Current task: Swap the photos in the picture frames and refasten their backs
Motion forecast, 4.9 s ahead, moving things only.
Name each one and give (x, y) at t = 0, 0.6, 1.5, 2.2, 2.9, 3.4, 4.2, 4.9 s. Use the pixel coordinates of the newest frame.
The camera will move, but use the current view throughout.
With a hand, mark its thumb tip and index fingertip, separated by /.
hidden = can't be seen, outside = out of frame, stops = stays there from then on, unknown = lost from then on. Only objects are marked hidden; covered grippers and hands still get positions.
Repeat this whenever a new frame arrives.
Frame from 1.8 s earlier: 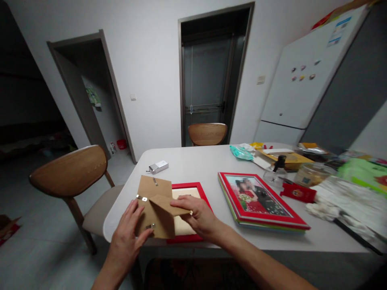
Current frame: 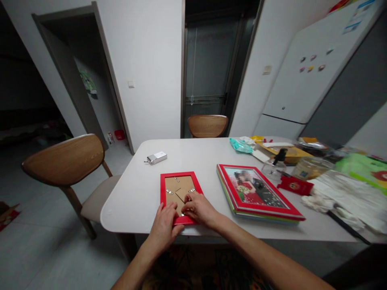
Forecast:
red picture frame: (183, 197) (179, 199) (181, 200) (184, 201) (184, 200) (216, 182) (263, 183) (198, 158)
purple wedding photo with cream back: hidden hidden hidden hidden hidden (210, 178) (260, 181) (197, 157)
red picture frame: (255, 189) (255, 189) (255, 189) (255, 189) (255, 189) (255, 189) (261, 210) (197, 174)
green picture frame with photo: (257, 217) (257, 217) (257, 217) (257, 217) (257, 217) (257, 217) (266, 215) (198, 177)
left hand: (181, 226)/(181, 218) (178, 228)/(177, 220) (178, 229)/(178, 218) (178, 228)/(178, 211) (184, 228)/(182, 219) (211, 202)/(194, 185) (248, 210)/(232, 187) (184, 177)/(176, 165)
right hand: (183, 211)/(181, 212) (182, 204)/(175, 204) (176, 178)/(177, 180) (187, 177)/(187, 179) (204, 186)/(202, 181) (218, 188)/(214, 179) (282, 190)/(272, 185) (212, 162)/(211, 159)

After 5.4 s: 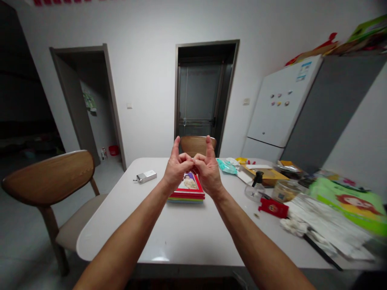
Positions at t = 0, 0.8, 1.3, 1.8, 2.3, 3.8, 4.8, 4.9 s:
red picture frame: (189, 187) (189, 187) (187, 180) (254, 207) (260, 267) (195, 238) stops
brown backing board with stand: hidden hidden hidden hidden (252, 259) (193, 236) stops
purple wedding photo with cream back: (189, 182) (189, 182) (185, 178) (239, 201) hidden hidden hidden hidden
left hand: (193, 164)/(178, 140) (170, 180)/(175, 201) (166, 187)/(172, 204) unknown
right hand: (193, 161)/(206, 138) (190, 186)/(190, 203) (181, 196)/(181, 188) (207, 200)/(212, 186) (234, 234)/(228, 218) (201, 219)/(197, 217) (194, 246)/(193, 230) (194, 247)/(195, 232)

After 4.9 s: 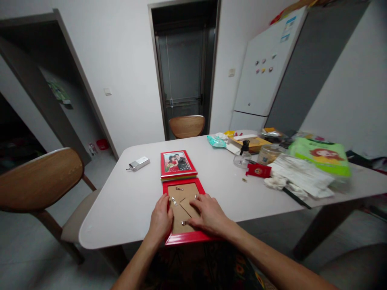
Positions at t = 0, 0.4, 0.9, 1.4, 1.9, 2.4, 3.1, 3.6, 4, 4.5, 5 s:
red picture frame: (188, 209) (189, 211) (191, 209) (203, 206) (204, 208) (204, 208) (204, 208) (204, 208) (201, 207) (199, 206) (197, 206)
brown backing board with stand: (187, 209) (185, 205) (141, 210) (137, 214) stops
purple wedding photo with cream back: hidden hidden (189, 208) (193, 202) (169, 205) (177, 208) (179, 197) (203, 204) (202, 205) (199, 204) (196, 203)
left hand: (170, 207)/(171, 196) (172, 202)/(173, 198) (132, 207)/(132, 211) (193, 224)/(184, 197) (155, 216)/(149, 199) (163, 230)/(164, 212) (173, 206)/(171, 196) (196, 236)/(193, 213) (195, 241)/(189, 212) (194, 240)/(191, 216) (193, 241)/(192, 218)
right hand: (191, 217)/(191, 204) (192, 209)/(187, 197) (205, 201)/(204, 192) (206, 192)/(200, 182) (216, 196)/(212, 188) (205, 197)/(203, 188) (191, 193)/(184, 193) (210, 193)/(203, 187) (208, 193)/(200, 192) (208, 189)/(204, 190) (206, 191)/(205, 192)

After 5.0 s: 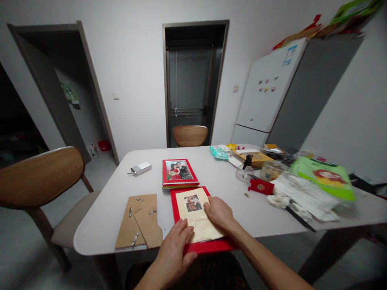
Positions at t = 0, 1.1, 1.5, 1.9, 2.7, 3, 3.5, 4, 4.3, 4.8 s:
brown backing board with stand: (138, 220) (161, 221) (197, 217) (198, 218) (197, 217) (195, 218) (195, 217) (193, 211) (193, 221) (194, 219)
left hand: (193, 255)/(193, 230) (157, 250)/(157, 232) (195, 242)/(195, 233) (200, 264)/(192, 233) (197, 259)/(189, 238) (196, 259)/(189, 238) (196, 258)/(189, 235) (194, 259)/(189, 239) (194, 259)/(189, 241) (197, 262)/(193, 236)
right hand: (207, 203)/(207, 204) (175, 233)/(170, 217) (209, 227)/(203, 216) (210, 229)/(203, 221) (208, 212)/(208, 212) (208, 220)/(204, 216) (205, 240)/(197, 238) (182, 217)/(181, 217) (186, 199)/(185, 200) (188, 190)/(189, 192)

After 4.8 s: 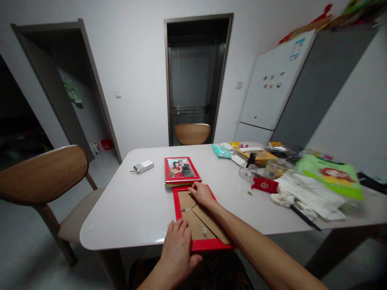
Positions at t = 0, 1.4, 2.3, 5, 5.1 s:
red picture frame: (198, 216) (244, 206) (239, 199) stops
red picture frame: (181, 169) (181, 169) (181, 167) hidden (179, 211)
left hand: (200, 257)/(196, 232) (247, 220)/(241, 214) (178, 180)/(174, 171) unknown
right hand: (191, 187)/(192, 190) (253, 233)/(234, 213) (199, 175)/(199, 173) (312, 192)/(304, 180) (301, 189)/(295, 183)

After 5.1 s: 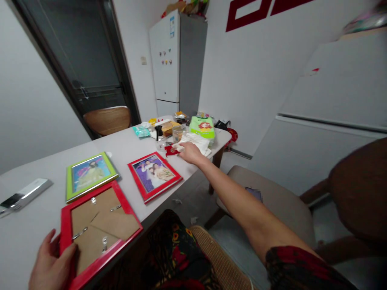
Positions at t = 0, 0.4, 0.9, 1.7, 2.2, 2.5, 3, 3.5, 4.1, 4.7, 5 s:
red picture frame: (99, 230) (81, 247) (77, 247) (76, 247) (69, 254) (63, 257) (64, 258) (67, 257) (34, 285) (34, 285) (22, 285)
couple photo with white back: hidden hidden hidden hidden hidden hidden hidden (98, 233) (101, 228) (103, 229) (106, 227)
brown backing board with stand: (100, 227) (99, 233) (98, 233) (97, 234) (94, 238) (89, 238) (88, 238) outside (30, 283) outside outside
left hand: (78, 236)/(58, 229) (72, 257)/(60, 239) (71, 255)/(71, 232) (69, 254)/(70, 233) (69, 246)/(75, 236) (69, 255)/(72, 236) (66, 249)/(68, 239) outside outside/(19, 287) outside (58, 283)/(57, 259)
right hand: (182, 150)/(179, 147) (125, 207)/(122, 202) (117, 208)/(118, 210) (93, 210)/(91, 209) (92, 226)/(84, 224) (99, 261)/(93, 264) (103, 233)/(96, 223) (108, 219)/(109, 206) (99, 221)/(100, 204) (114, 216)/(113, 204) (123, 207)/(122, 196)

